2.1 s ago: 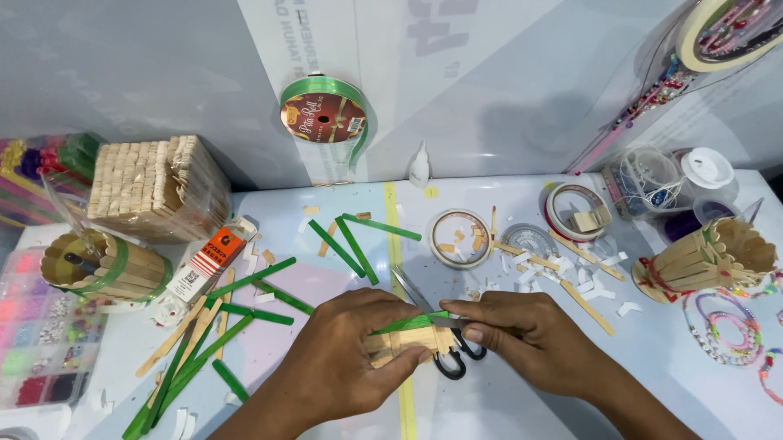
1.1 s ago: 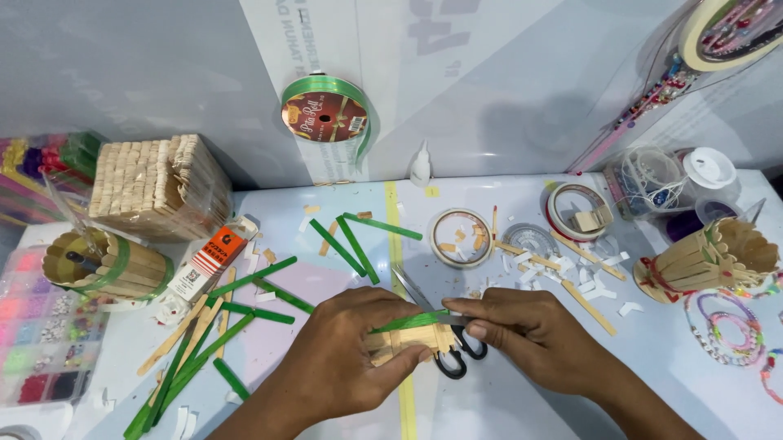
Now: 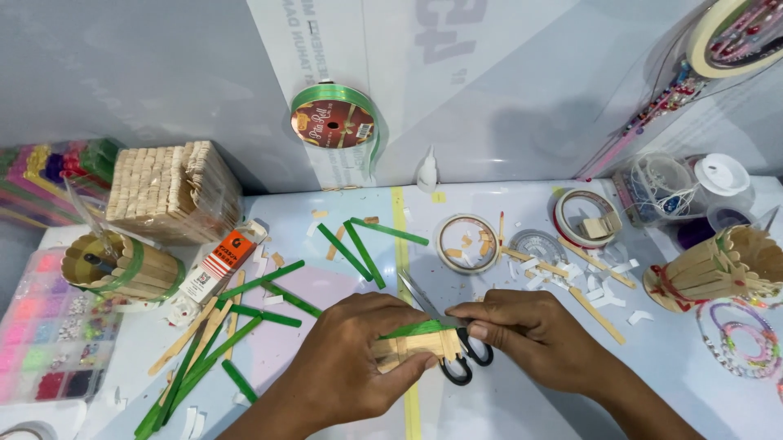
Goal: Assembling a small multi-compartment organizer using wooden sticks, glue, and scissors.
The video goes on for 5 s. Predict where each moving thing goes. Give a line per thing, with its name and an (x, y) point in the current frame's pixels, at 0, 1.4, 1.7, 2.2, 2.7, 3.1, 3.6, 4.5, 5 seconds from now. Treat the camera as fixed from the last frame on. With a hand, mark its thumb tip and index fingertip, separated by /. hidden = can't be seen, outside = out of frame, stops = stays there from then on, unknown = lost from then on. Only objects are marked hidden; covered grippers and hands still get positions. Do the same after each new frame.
wooden stick organizer with green trim: (417, 346) (399, 357) (394, 360) (386, 336) (392, 325) stops
yellow craft knife: (478, 324) (468, 297) (464, 294) (465, 295) (453, 308) stops
left hand: (434, 358)/(433, 322) (394, 312)/(403, 294) (403, 320)/(404, 300) (402, 330)/(401, 300) (408, 334)/(399, 295) (410, 334)/(401, 298) stops
right hand: (474, 328)/(451, 308) (468, 294)/(437, 272) (465, 298)/(435, 267) (467, 301)/(441, 278) (453, 318)/(430, 283) stops

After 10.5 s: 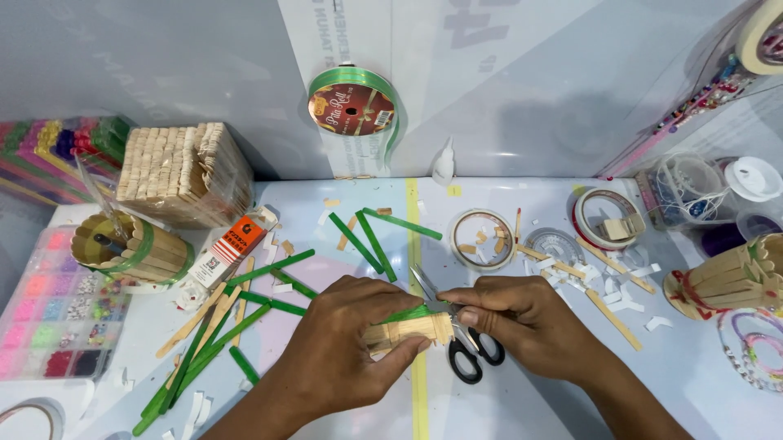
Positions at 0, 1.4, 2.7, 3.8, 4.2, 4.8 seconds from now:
wooden stick organizer with green trim: (407, 330) (409, 325) (410, 346) (390, 313) (389, 306) (391, 295)
yellow craft knife: (464, 310) (495, 320) (499, 304) (517, 296) (530, 305) (531, 305)
left hand: (426, 339)/(421, 304) (426, 335)/(423, 299) (408, 305)/(406, 262) (362, 251)/(371, 221) (355, 242)/(365, 222) (350, 238)/(365, 207)
right hand: (464, 312)/(438, 292) (481, 321)/(445, 293) (457, 323)/(451, 306) (485, 300)/(462, 289) (475, 314)/(463, 283) (472, 295)/(476, 289)

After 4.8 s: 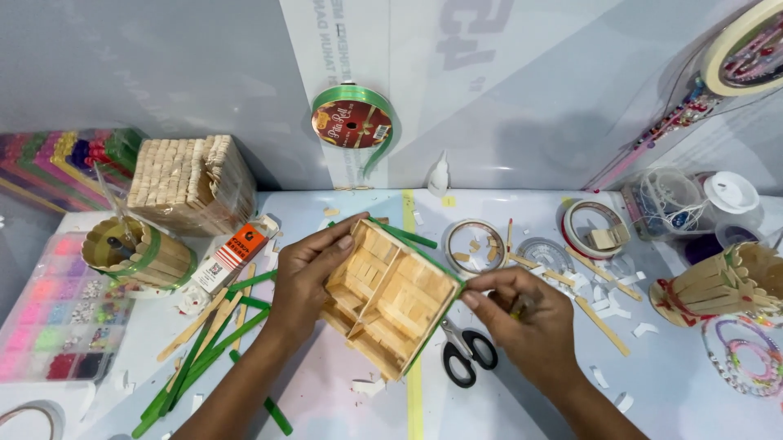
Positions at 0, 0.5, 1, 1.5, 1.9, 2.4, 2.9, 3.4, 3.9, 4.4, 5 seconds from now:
wooden stick organizer with green trim: (389, 297) (377, 263) (381, 258) (410, 244) (431, 250) (428, 273) (434, 288) (454, 284) (453, 305) (451, 270) (442, 262)
yellow craft knife: (521, 307) (493, 318) (485, 318) (521, 288) (549, 281) (528, 318) (535, 311) (557, 294) (550, 283) (529, 301) (493, 293)
left hand: (351, 242)/(365, 214) (331, 229)/(334, 209) (332, 231)/(337, 210) (344, 236)/(345, 211) (364, 247)/(361, 225) (358, 239)/(372, 271) (364, 242)/(378, 301) (373, 254)/(387, 288) (398, 324)/(400, 325) (435, 329)/(427, 316) (433, 316)/(429, 297)
right hand: (465, 298)/(470, 292) (442, 321)/(446, 286) (438, 319)/(442, 292) (478, 284)/(480, 266) (493, 285)/(497, 240) (468, 315)/(489, 299) (470, 319)/(485, 299) (498, 305)/(502, 278) (511, 298)/(489, 261) (473, 318)/(499, 218) (497, 295)/(486, 289)

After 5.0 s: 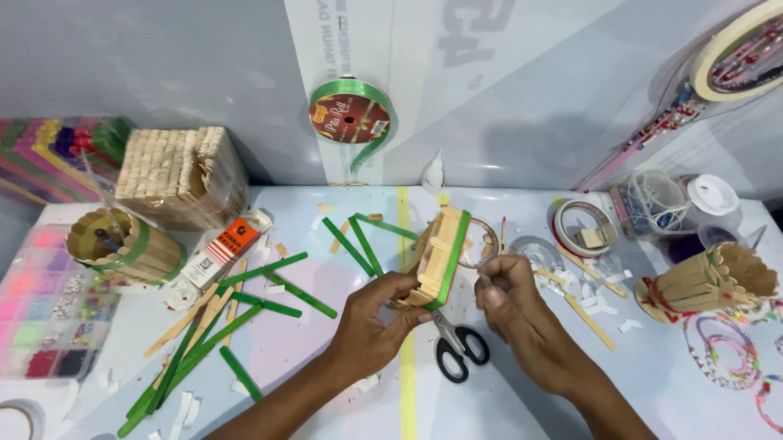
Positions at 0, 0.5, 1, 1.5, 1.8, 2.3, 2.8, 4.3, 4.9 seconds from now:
wooden stick organizer with green trim: (438, 258) (433, 258) (431, 258) (430, 259) (429, 259) (425, 258) (421, 257) stops
yellow craft knife: (488, 288) (483, 370) (474, 379) (472, 381) (465, 382) (460, 382) (456, 381) stops
right hand: (492, 290)/(481, 285) (465, 322)/(438, 335) (456, 328)/(445, 333) (451, 329)/(444, 333) (448, 330)/(441, 336) (447, 331)/(441, 333) (449, 330)/(441, 331) (451, 331)/(443, 334) (448, 329)/(440, 328)

